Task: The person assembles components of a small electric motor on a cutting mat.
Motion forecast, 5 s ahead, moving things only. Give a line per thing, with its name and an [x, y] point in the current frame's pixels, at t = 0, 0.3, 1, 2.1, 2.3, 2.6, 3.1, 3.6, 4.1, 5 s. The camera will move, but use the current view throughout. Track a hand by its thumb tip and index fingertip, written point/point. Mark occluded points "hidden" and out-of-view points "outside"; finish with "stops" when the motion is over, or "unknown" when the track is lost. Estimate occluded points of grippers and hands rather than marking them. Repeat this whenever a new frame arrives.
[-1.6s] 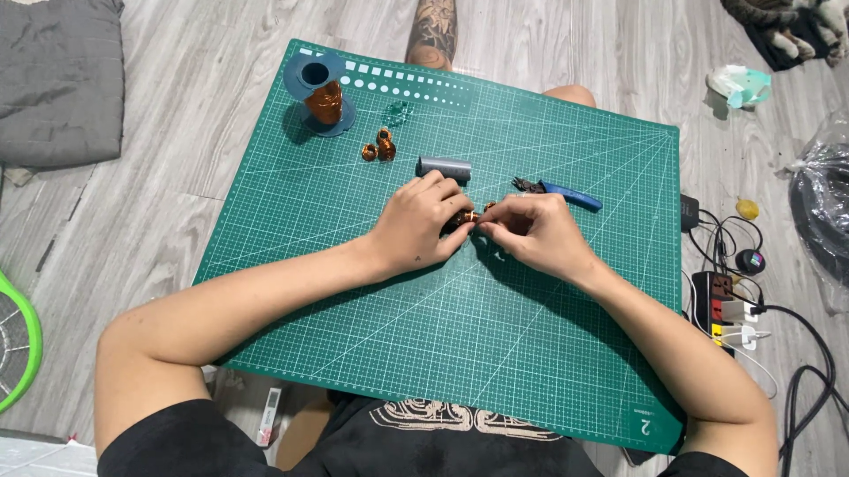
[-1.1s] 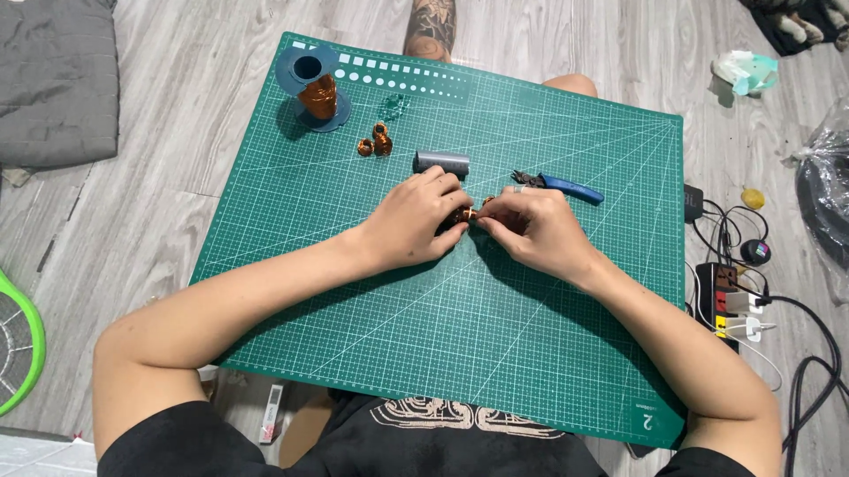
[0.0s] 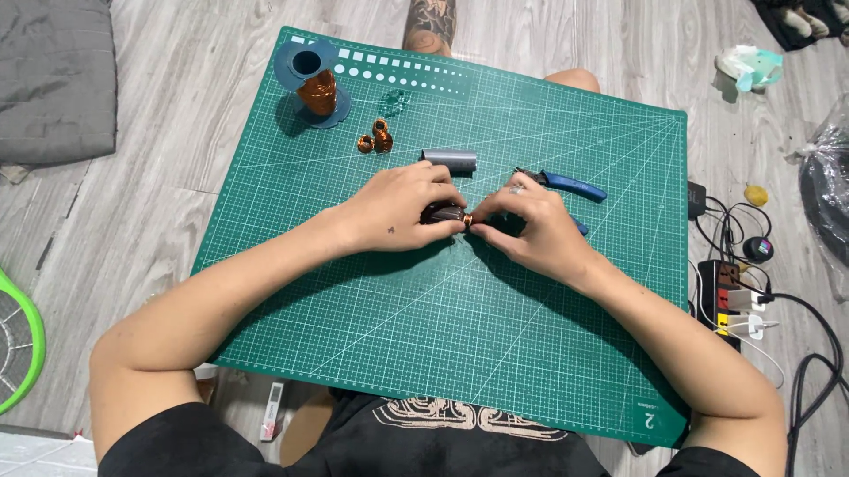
copper-wound motor armature: [448, 215] [450, 213] [458, 210] [459, 207] [465, 213] [447, 196] [424, 170] [447, 196] [400, 138] [444, 171]
left hand: [457, 227]/[456, 207] [457, 235]/[461, 212] [465, 230]/[469, 194] [460, 227]/[465, 190] [468, 233]/[474, 199] [458, 217]/[458, 187] [444, 157]/[442, 143] [461, 187]/[445, 170] [420, 131]/[388, 118] [444, 192]/[406, 148]
right hand: [475, 235]/[474, 218] [487, 230]/[485, 215] [489, 226]/[491, 193] [501, 213]/[504, 187] [481, 226]/[483, 204] [498, 215]/[501, 201] [511, 193]/[533, 192] [493, 233]/[499, 196] [523, 220]/[530, 220] [466, 225]/[459, 155]

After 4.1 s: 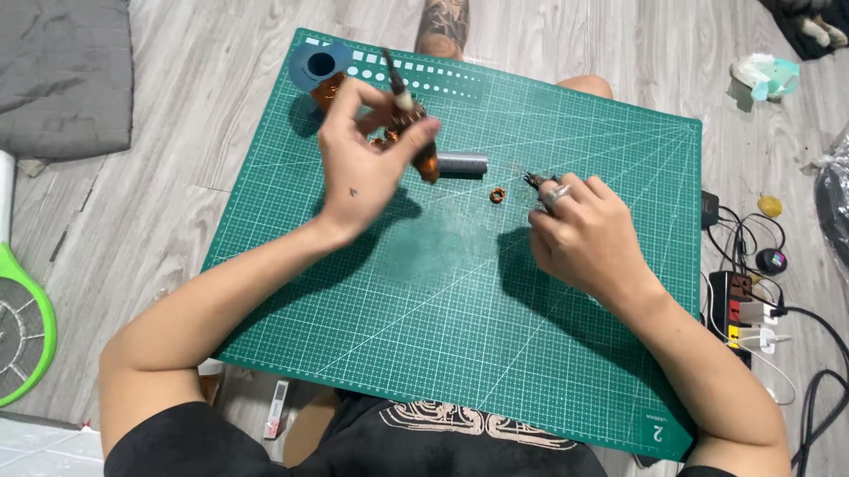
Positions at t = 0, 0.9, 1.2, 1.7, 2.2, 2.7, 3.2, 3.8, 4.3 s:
copper-wound motor armature: [415, 136] [460, 172] [477, 166] [482, 230] [463, 183] [461, 181] [467, 200] [469, 193] [469, 191]
thin curly copper wire strand: hidden hidden hidden [519, 298] [550, 354] [545, 404] [552, 392] stops
left hand: [436, 131]/[404, 117] [461, 193]/[424, 148] [457, 168]/[440, 135] [474, 247]/[500, 206] [476, 201]/[488, 157] [464, 171]/[478, 174] [481, 209]/[484, 192] [480, 202]/[475, 183] [478, 196]/[468, 180]
right hand: [537, 223]/[544, 223] [480, 227]/[475, 156] [516, 201]/[522, 167] [502, 239]/[506, 212] [501, 218]/[495, 199] [519, 227]/[512, 210] [497, 219]/[497, 170] [505, 205]/[501, 190] [499, 217]/[495, 200]

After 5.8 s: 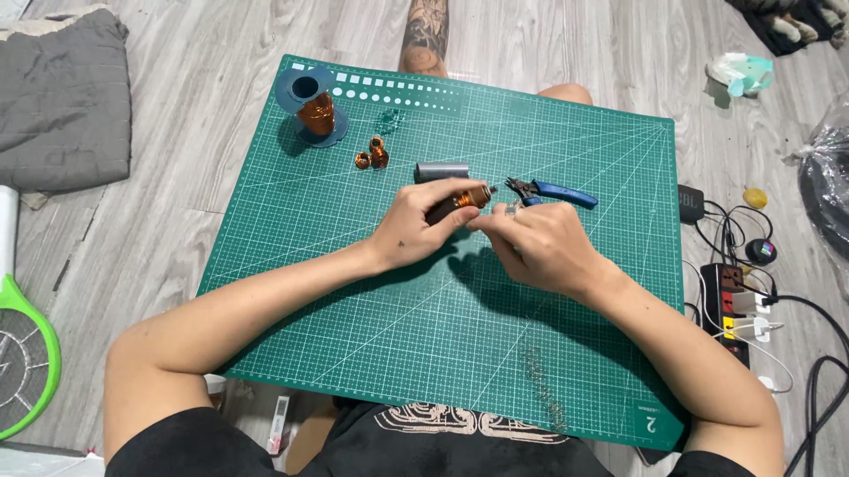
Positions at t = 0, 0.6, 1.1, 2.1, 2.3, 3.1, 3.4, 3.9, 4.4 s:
copper-wound motor armature: [452, 204] [461, 233] [451, 203] [471, 233] [472, 242] [464, 232] [476, 241] stops
left hand: [473, 208]/[479, 181] [465, 251]/[471, 208] [465, 214]/[462, 178] [475, 243]/[478, 218] [476, 248]/[484, 223] [469, 245]/[477, 211] [472, 257]/[483, 226] [477, 261]/[493, 233] [477, 260]/[492, 232]
right hand: [491, 227]/[478, 222] [489, 207]/[487, 198] [490, 218]/[482, 207] [494, 217]/[494, 209] [493, 220]/[492, 213] [493, 223]/[482, 214] [491, 211]/[486, 201] [550, 214]/[549, 185] [659, 293]/[675, 291]

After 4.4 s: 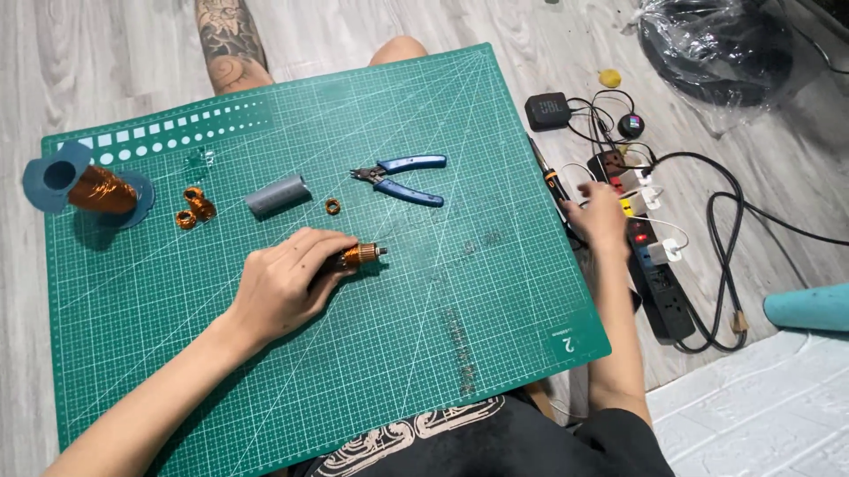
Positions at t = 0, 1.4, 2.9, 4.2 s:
copper-wound motor armature: [345, 257] [364, 264] [338, 255] [336, 243]
black and orange soldering iron: [556, 188] [353, 127] [321, 163] [321, 163]
thin curly copper wire strand: [458, 347] [458, 347] [443, 363] [454, 357]
left hand: [354, 271]/[352, 239] [368, 274]/[369, 246] [337, 264]/[330, 230] [342, 264]/[330, 232]
right hand: [566, 207]/[580, 199] [383, 146]/[379, 120] [359, 235]/[339, 232] [365, 228]/[358, 222]

